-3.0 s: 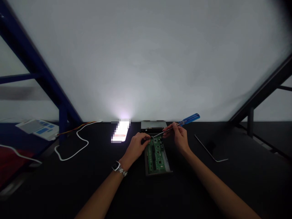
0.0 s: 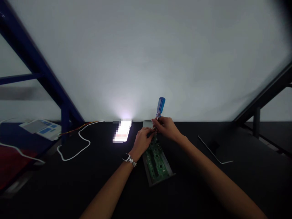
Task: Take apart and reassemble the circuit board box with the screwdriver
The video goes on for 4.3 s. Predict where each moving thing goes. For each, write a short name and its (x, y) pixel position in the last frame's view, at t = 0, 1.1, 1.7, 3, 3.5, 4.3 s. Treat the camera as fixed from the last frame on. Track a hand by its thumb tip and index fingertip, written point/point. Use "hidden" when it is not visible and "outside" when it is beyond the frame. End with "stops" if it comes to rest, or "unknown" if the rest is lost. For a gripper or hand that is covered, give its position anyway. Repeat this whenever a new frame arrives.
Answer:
right hand: (153, 121)/(153, 126) (157, 122)/(154, 122) (155, 124)/(152, 122) (153, 123)/(161, 126) (157, 119)/(154, 115) (156, 121)/(158, 117)

